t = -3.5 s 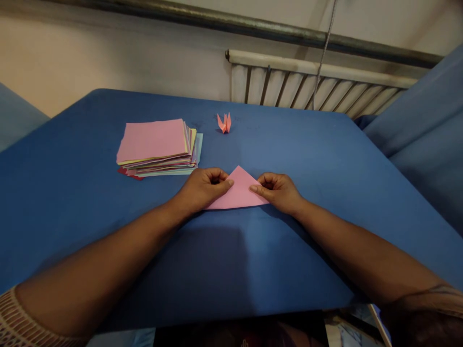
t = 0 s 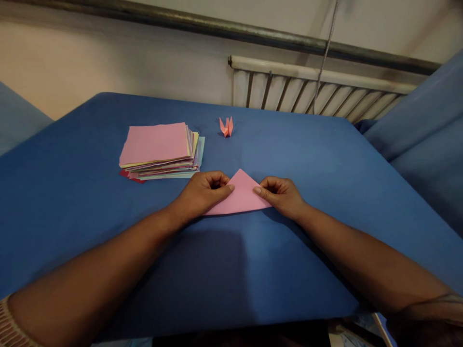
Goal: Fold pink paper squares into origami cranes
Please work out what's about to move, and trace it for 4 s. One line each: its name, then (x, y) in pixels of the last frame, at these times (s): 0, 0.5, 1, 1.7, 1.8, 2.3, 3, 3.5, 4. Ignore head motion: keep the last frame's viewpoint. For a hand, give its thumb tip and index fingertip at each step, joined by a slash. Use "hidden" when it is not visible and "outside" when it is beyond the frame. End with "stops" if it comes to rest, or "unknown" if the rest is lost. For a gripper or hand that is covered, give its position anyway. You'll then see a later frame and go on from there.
left hand: (238, 188)/(230, 192) (238, 187)/(231, 192) (235, 186)/(229, 191) (222, 195)/(224, 193) (229, 224)/(231, 207) (222, 261)/(219, 238) (253, 251)/(245, 207) (250, 250)/(242, 209) (231, 246)/(213, 204)
right hand: (253, 189)/(261, 197) (253, 189)/(262, 197) (251, 197)/(248, 191) (246, 224)/(231, 211) (246, 225)/(231, 212) (247, 226)/(231, 214) (277, 219)/(270, 201) (246, 221)/(238, 203) (249, 223)/(237, 208)

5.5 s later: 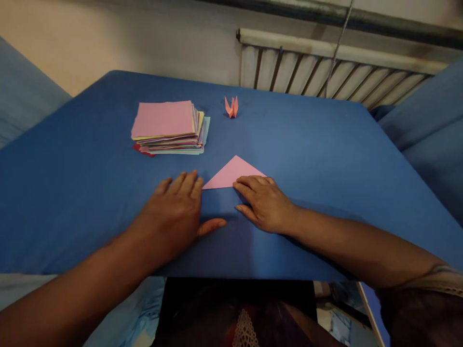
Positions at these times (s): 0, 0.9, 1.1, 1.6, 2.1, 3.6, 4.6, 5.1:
pink square paper sheet: (236, 175) (236, 172) (235, 175) (233, 173) (235, 172) (235, 170) (246, 166) (244, 168)
left hand: (229, 221)/(209, 183) (247, 227)/(241, 185) (232, 224)/(217, 187) (268, 202)/(255, 167) (246, 195)/(235, 162) (237, 183)/(228, 152) (221, 169)/(231, 172) (232, 182)/(233, 184)
right hand: (236, 207)/(232, 185) (238, 207)/(237, 179) (238, 211)/(236, 181) (239, 211)/(231, 184) (241, 203)/(246, 175) (236, 181)/(246, 164) (255, 154)/(254, 134) (263, 163)/(251, 148)

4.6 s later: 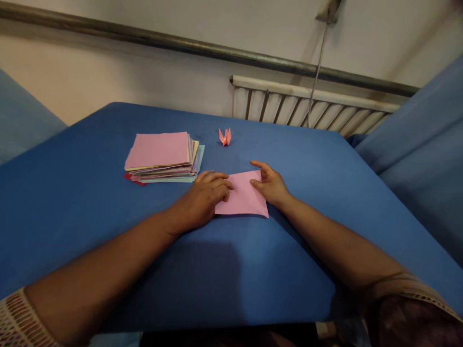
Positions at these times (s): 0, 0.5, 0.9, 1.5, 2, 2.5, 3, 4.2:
pink square paper sheet: (242, 194) (240, 196) (238, 197) (232, 189) (231, 187) (230, 190) (229, 194) (230, 204)
left hand: (218, 198)/(228, 201) (228, 211)/(229, 213) (233, 213)/(239, 204) (229, 204)/(226, 206) (224, 191)/(215, 194) (224, 193)/(218, 180) (230, 190)/(226, 188) (230, 194)/(216, 204)
right hand: (250, 182)/(249, 163) (259, 189)/(247, 175) (266, 202)/(238, 194) (243, 198)/(241, 202) (241, 188)/(250, 187) (230, 192)/(240, 182) (230, 196)/(237, 193) (228, 196)/(239, 198)

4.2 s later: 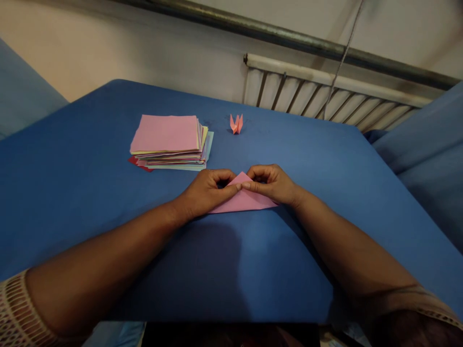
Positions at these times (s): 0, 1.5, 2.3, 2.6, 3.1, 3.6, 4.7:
pink square paper sheet: (242, 196) (243, 192) (232, 184) (231, 184) (231, 185) (230, 187) (230, 183)
left hand: (244, 186)/(227, 195) (235, 185)/(227, 189) (223, 181)/(219, 184) (223, 180)/(219, 182) (250, 239)/(242, 202) (240, 243)/(222, 205) (246, 238)/(242, 192)
right hand: (242, 187)/(252, 190) (242, 177)/(251, 183) (230, 224)/(227, 195) (227, 224)/(224, 194) (234, 222)/(229, 200) (231, 224)/(225, 199) (266, 201)/(267, 194)

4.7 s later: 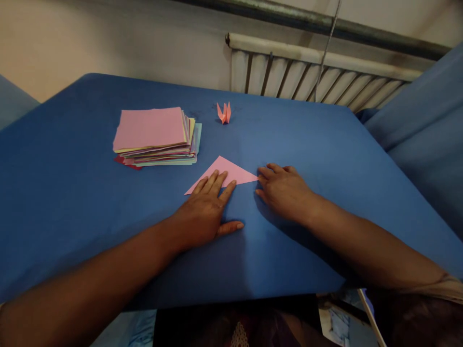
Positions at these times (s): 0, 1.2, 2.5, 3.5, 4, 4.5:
left hand: (241, 226)/(234, 183) (250, 220)/(237, 178) (213, 222)/(189, 188) (232, 203)/(213, 169) (224, 183)/(210, 159) (225, 187)/(215, 158)
right hand: (259, 189)/(260, 183) (232, 206)/(225, 186) (231, 207)/(225, 181) (232, 196)/(239, 165) (242, 179)/(252, 158) (240, 183)/(244, 161)

